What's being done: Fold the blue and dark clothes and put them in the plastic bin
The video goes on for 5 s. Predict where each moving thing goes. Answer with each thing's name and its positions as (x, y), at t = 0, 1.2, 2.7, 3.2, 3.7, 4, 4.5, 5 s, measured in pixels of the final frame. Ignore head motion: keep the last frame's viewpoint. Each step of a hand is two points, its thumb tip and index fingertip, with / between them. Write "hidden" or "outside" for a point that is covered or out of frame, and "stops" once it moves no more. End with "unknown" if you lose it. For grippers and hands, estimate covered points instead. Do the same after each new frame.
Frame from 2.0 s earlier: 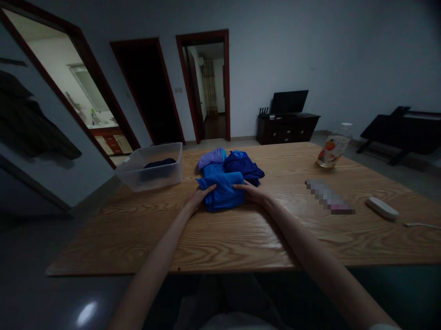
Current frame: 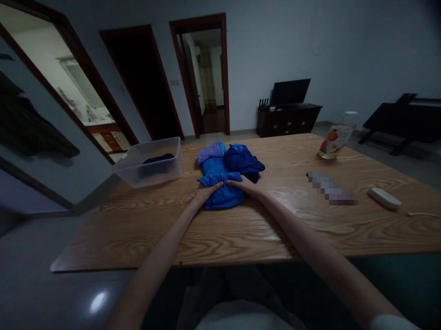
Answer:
bright blue garment: (222, 191) (223, 191) (222, 191) (238, 195) (230, 196) (225, 184) (228, 192) (228, 191)
right hand: (226, 182)/(226, 180) (226, 183)/(225, 182) (227, 179)/(225, 177) (237, 175)/(233, 178) (247, 159)/(232, 174) (236, 169)/(227, 174) (229, 181)/(227, 175) (230, 176)/(227, 175)

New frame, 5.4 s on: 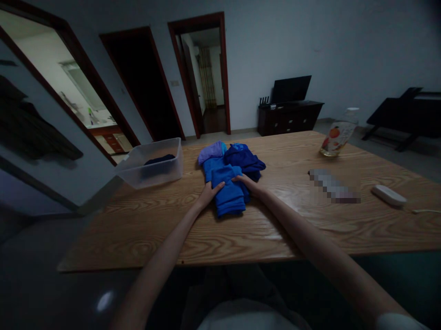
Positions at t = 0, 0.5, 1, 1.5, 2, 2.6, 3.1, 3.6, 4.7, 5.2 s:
bright blue garment: (229, 192) (229, 191) (229, 191) (229, 191) (229, 191) (229, 191) (229, 191) (229, 191) (227, 182) (226, 186)
left hand: (225, 182)/(222, 177) (225, 182)/(223, 177) (225, 182)/(222, 177) (222, 178)/(222, 177) (218, 175)/(223, 179) (215, 174)/(223, 176) (216, 175)/(223, 177) (218, 175)/(223, 178) (227, 190)/(216, 165) (225, 190)/(220, 172)
right hand: (231, 177)/(228, 175) (231, 176)/(228, 175) (231, 176)/(228, 175) (232, 180)/(228, 175) (231, 180)/(228, 175) (231, 180)/(228, 175) (232, 180)/(228, 175) (232, 180)/(228, 175) (231, 178)/(234, 154) (233, 190)/(225, 173)

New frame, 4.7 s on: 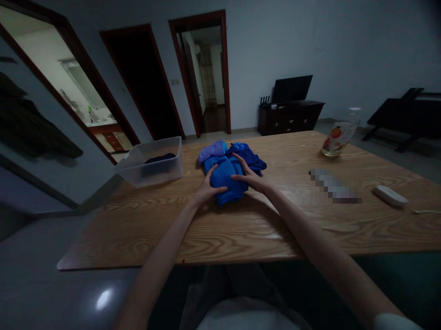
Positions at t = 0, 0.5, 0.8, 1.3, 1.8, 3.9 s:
bright blue garment: (228, 182) (227, 185) (225, 188) (219, 180) (223, 184) (224, 174)
left hand: (228, 189)/(218, 164) (226, 190)/(221, 172) (224, 192)/(223, 178) (215, 176)/(217, 171) (220, 179)/(220, 176) (216, 175)/(216, 170)
right hand: (232, 177)/(235, 153) (234, 190)/(226, 172) (234, 189)/(224, 178) (225, 174)/(230, 166) (229, 173)/(228, 173) (239, 165)/(229, 174)

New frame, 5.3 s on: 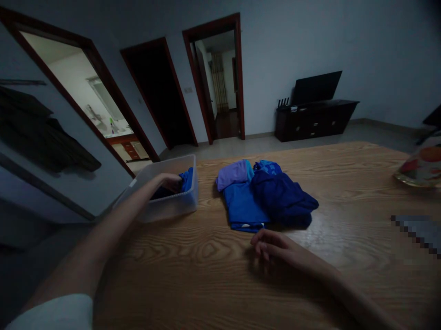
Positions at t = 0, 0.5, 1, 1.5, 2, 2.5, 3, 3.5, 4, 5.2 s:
bright blue garment with white print: (243, 204) (243, 204) (243, 204) (243, 204) (244, 203) (247, 234) (243, 261) (248, 273) (259, 295) (240, 275)
left hand: (192, 176)/(191, 179) (194, 180)/(192, 179) (192, 166)/(186, 166) (231, 196)/(232, 193) (258, 230)/(259, 216) (236, 263)/(241, 256) (234, 250)/(225, 228) (251, 251)/(240, 223) (252, 246)/(261, 250) (226, 230)/(224, 223)
right hand: (258, 247)/(254, 248) (257, 249)/(254, 251) (256, 253)/(254, 255) (278, 222)/(271, 199) (288, 218)/(283, 198) (294, 226)/(281, 204) (261, 263)/(262, 254) (264, 279)/(258, 247) (253, 242)/(253, 234) (292, 302)/(256, 289)

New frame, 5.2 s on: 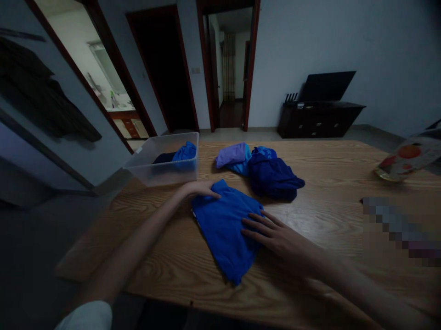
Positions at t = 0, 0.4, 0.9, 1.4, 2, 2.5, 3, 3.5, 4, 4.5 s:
bright blue garment with white print: (228, 228) (229, 227) (232, 231) (227, 215) (225, 214) (227, 213) (223, 240) (223, 231) (223, 231) (219, 230)
left hand: (221, 195)/(220, 191) (219, 192)/(216, 189) (225, 211)/(228, 198) unknown
right hand: (267, 245)/(241, 232) (267, 234)/(246, 232) (246, 217)/(248, 212) (243, 199)/(246, 193) (241, 226)/(233, 206) (242, 236)/(227, 225) (253, 233)/(233, 223) (243, 270)/(231, 260) (232, 208)/(230, 205) (224, 244)/(220, 215)

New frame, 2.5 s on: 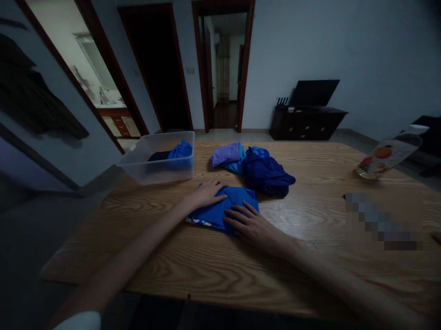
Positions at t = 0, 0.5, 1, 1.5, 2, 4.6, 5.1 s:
bright blue garment with white print: (223, 209) (220, 235) (219, 226) (220, 225) (215, 225) (158, 170) (160, 170)
left hand: (226, 196)/(227, 186) (193, 248)/(191, 221) (191, 268)/(212, 248) (201, 216)/(198, 206) (217, 235)/(215, 209) (172, 159)/(161, 158) (207, 156)/(208, 154)
right hand: (237, 230)/(223, 221) (248, 227)/(229, 218) (239, 262)/(227, 254) (228, 204)/(226, 201) (220, 238)/(216, 211) (253, 224)/(241, 213) (260, 178)/(263, 170)

